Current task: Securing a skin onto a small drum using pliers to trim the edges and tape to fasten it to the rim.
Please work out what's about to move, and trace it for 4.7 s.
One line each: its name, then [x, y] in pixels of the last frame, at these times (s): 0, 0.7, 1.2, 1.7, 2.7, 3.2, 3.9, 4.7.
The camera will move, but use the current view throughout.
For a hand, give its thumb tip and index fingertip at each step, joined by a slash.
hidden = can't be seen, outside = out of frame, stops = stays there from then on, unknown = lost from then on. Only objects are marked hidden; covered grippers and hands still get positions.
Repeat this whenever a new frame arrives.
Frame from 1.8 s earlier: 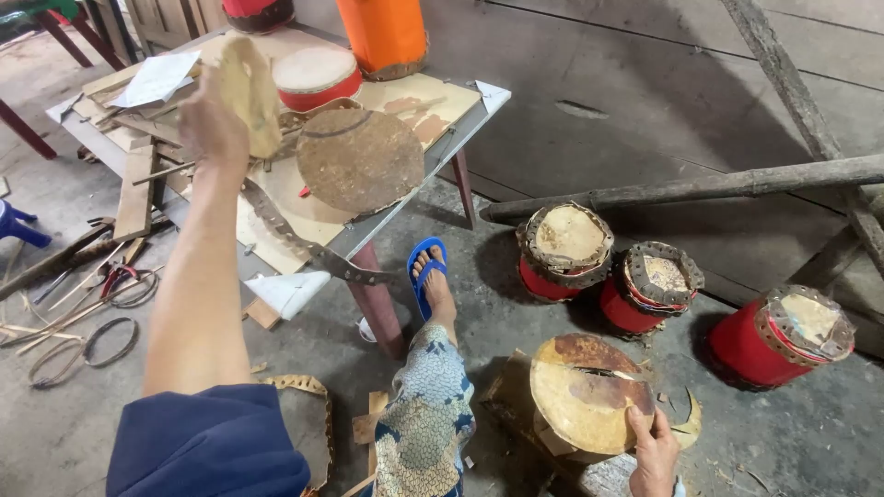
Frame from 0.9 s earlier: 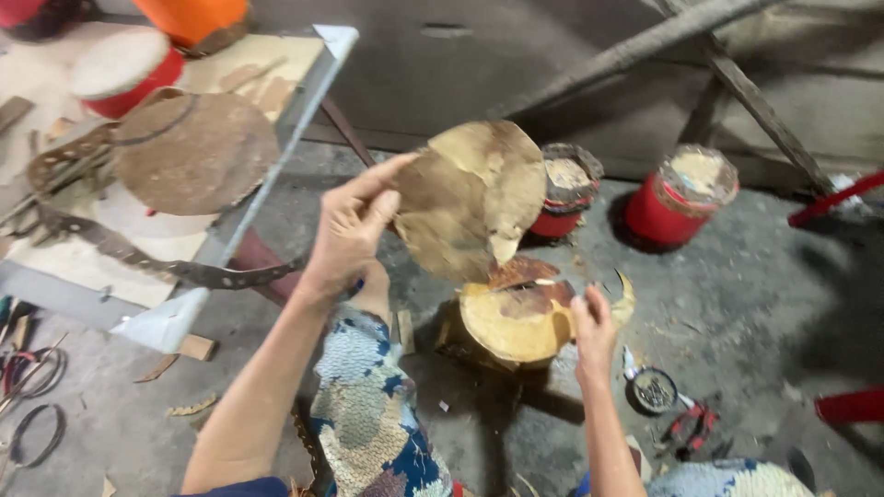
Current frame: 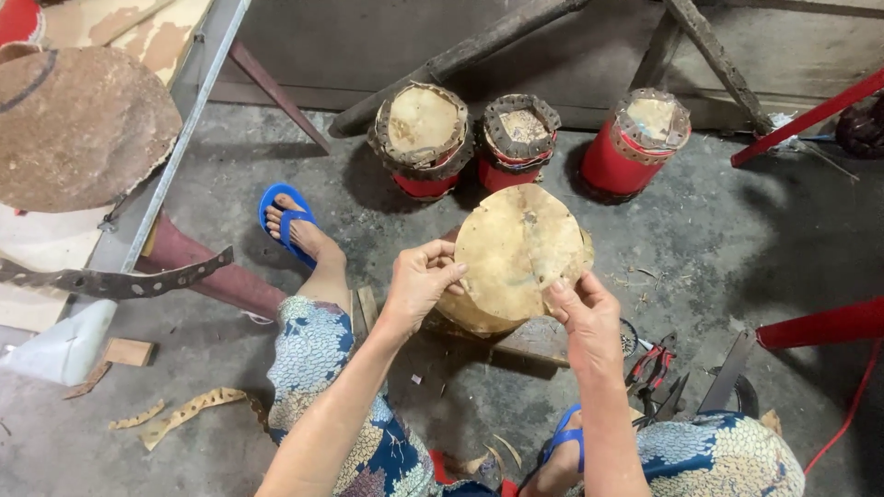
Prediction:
pale round drum skin with a split: [519, 253] [497, 272] [498, 270] [498, 268] [504, 260] [543, 247] [583, 241] [536, 280]
torn yellow and brown drum skin: [472, 315] [472, 315] [472, 315] [472, 315] [472, 315] [472, 315] [256, 133] [116, 145]
left hand: [466, 264]/[466, 252] [454, 273]/[452, 265] [450, 275]/[448, 267] [446, 274]/[446, 268] [452, 273]/[447, 266] [427, 247]/[395, 232] [196, 185]/[174, 190] [584, 387]/[579, 322]
right hand: [552, 281]/[559, 264] [520, 289]/[530, 277] [530, 290]/[549, 276] [542, 289]/[546, 284] [529, 291]/[543, 277] [562, 284]/[575, 268] [599, 283]/[611, 271] [551, 335]/[565, 326]

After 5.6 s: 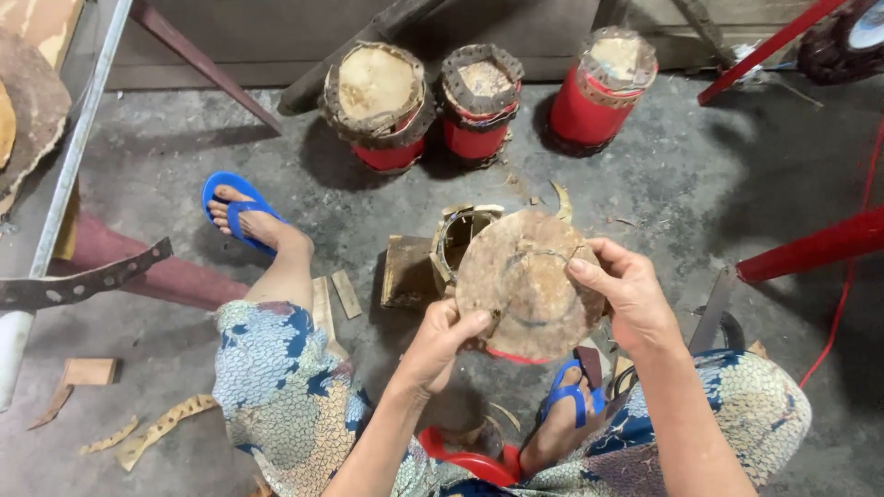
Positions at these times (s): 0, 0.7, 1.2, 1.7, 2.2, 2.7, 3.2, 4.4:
pale round drum skin with a split: [530, 286] [422, 229] [385, 226] [348, 223] [340, 213] [347, 215] [352, 217] [548, 284]
small white glue bottle: [570, 263] [570, 263] [570, 263] [570, 263] [574, 248] [599, 235] [609, 253] hidden
left hand: [493, 316]/[492, 319] [400, 278]/[398, 266] [369, 272]/[354, 268] [343, 265]/[330, 242] [339, 251]/[320, 229] [344, 252]/[326, 227] [347, 251]/[331, 226] [487, 310]/[490, 297]
right hand: [574, 266]/[572, 253] [677, 237]/[680, 211] outside [632, 387]/[632, 382] [578, 249]/[583, 246] [588, 233]/[595, 233] [603, 256]/[614, 260] [619, 268]/[615, 258]

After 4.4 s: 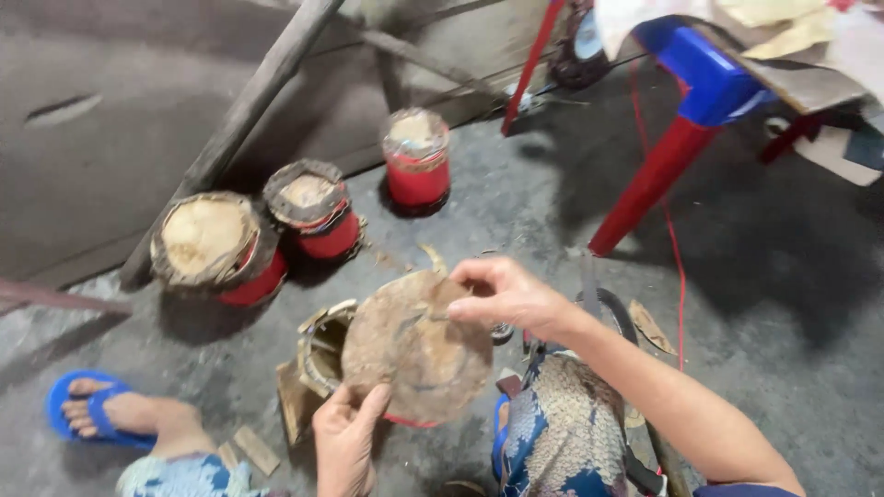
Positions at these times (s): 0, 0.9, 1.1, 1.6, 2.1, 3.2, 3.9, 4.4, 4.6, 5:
pale round drum skin with a split: [417, 348] [447, 342] [450, 304] [351, 331] [342, 326] [361, 363] [351, 357] [367, 361] stops
red and black pliers: [543, 312] [543, 312] [543, 312] [543, 312] [549, 319] [543, 260] [461, 403] [476, 393] [483, 389] [495, 382]
left hand: [382, 395]/[383, 380] [375, 385]/[327, 346] [449, 370]/[432, 318] [337, 339]/[321, 312] [301, 340]/[286, 327] [337, 360]/[335, 360] [325, 357]/[324, 357] [318, 357]/[325, 353] [309, 353]/[318, 358] [320, 350]/[323, 353]
right hand: [454, 313]/[451, 304] [486, 328]/[473, 312] [458, 323]/[449, 319] [557, 304]/[540, 283] [553, 324]/[564, 318] [567, 321]/[523, 261] [468, 424]/[472, 435] unknown

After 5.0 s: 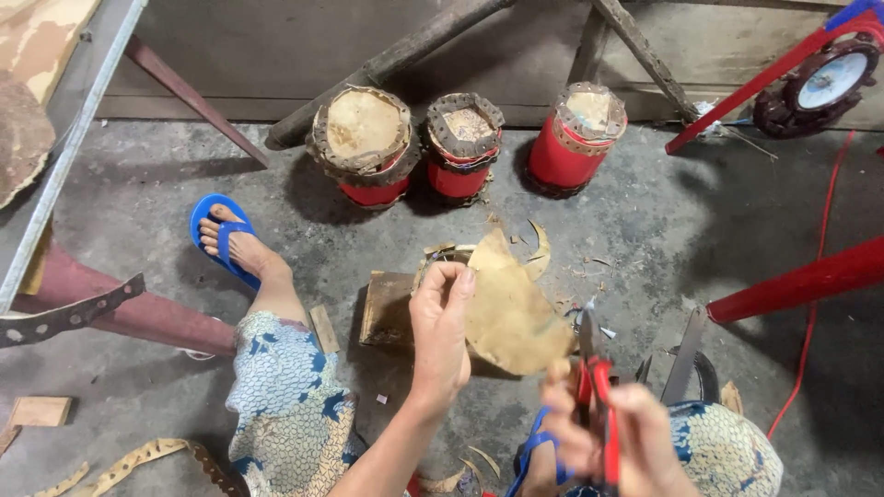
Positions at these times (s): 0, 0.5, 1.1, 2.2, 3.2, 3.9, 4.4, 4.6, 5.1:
pale round drum skin with a split: [508, 306] [495, 256] [527, 280] [535, 278] [554, 312] [553, 309] [540, 289] [525, 275] [531, 280]
red and black pliers: [595, 387] [592, 288] [546, 241] [551, 255] [579, 258] [578, 307] [573, 311] [572, 316] [583, 334]
left hand: [471, 278]/[472, 282] [451, 229]/[458, 231] [502, 241]/[502, 245] [510, 264]/[507, 266] [523, 268]/[528, 265] [539, 288]/[546, 289] [539, 308]/[546, 300] [538, 310]/[538, 309] [539, 349]/[539, 350]
right hand: [613, 392]/[559, 370] [584, 283]/[544, 263] [540, 272]/[553, 251] [564, 276]/[563, 247] [547, 291]/[549, 276] [560, 317]/[555, 300] [575, 326]/[562, 270] [583, 331]/[569, 262] [580, 325]/[589, 268]

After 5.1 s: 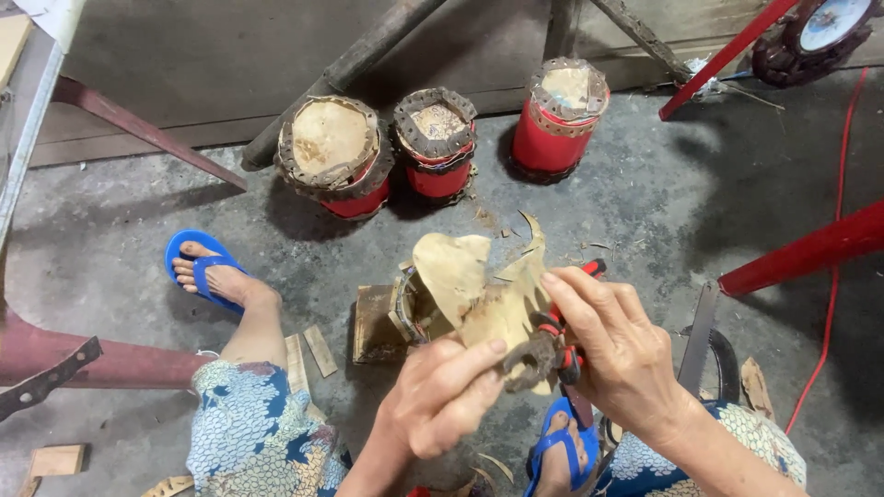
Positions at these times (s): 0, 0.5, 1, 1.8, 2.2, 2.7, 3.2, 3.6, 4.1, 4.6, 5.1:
pale round drum skin with a split: [486, 297] [483, 316] [477, 324] [505, 342] [503, 340] [524, 355] [516, 336] [506, 303] [504, 291] [489, 294] [551, 376]
red and black pliers: [552, 345] [553, 343] [535, 369] [560, 339] [554, 340] [596, 327] [616, 306] [559, 328] [576, 340] [642, 311] [599, 339]
left hand: [498, 376]/[495, 379] [501, 385]/[493, 395] [488, 387]/[481, 400] [488, 355]/[489, 349] [497, 351]/[495, 353] [496, 371]/[520, 341] [507, 332]/[504, 320] [502, 326]/[489, 306] [498, 326]/[494, 321] [474, 322]/[483, 322] [516, 365]/[523, 364]
right hand: [549, 334]/[547, 277] [541, 337]/[543, 280] [550, 341]/[533, 297] [543, 352]/[537, 319] [531, 348]/[524, 338] [550, 353]/[545, 340] [564, 323]/[558, 315] [508, 329]/[517, 319] [518, 328]/[524, 320] [583, 304]/[571, 292] [542, 363]/[529, 339]

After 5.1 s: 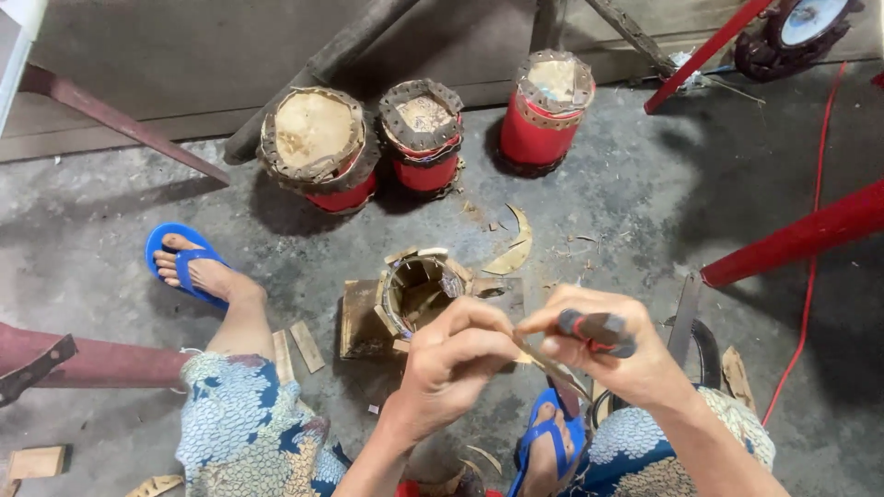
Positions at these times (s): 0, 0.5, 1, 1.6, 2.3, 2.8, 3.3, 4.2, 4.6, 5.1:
pale round drum skin with a split: [547, 367] [560, 441] [389, 298] [403, 282] [409, 276] [395, 295] [414, 296] [507, 276] [467, 330] [456, 327]
red and black pliers: [595, 331] [611, 278] [701, 228] [596, 311] [536, 303] [507, 304] [535, 358] stops
left hand: [513, 357]/[520, 355] [531, 400]/[530, 404] [326, 283]/[307, 271] [347, 266]/[331, 256] [342, 271]/[331, 262] [332, 301]/[321, 280] [341, 300]/[332, 277] [499, 335]/[500, 286] [466, 327]/[480, 283] [422, 302]/[438, 267]
right hand: [538, 354]/[526, 331] [576, 271]/[568, 291] [669, 238]/[672, 231] [581, 313]/[589, 328] [529, 317]/[539, 305] [506, 327]/[519, 303] [510, 320]/[466, 265] [544, 305]/[524, 287] [569, 239]/[550, 213] [510, 315]/[496, 282]

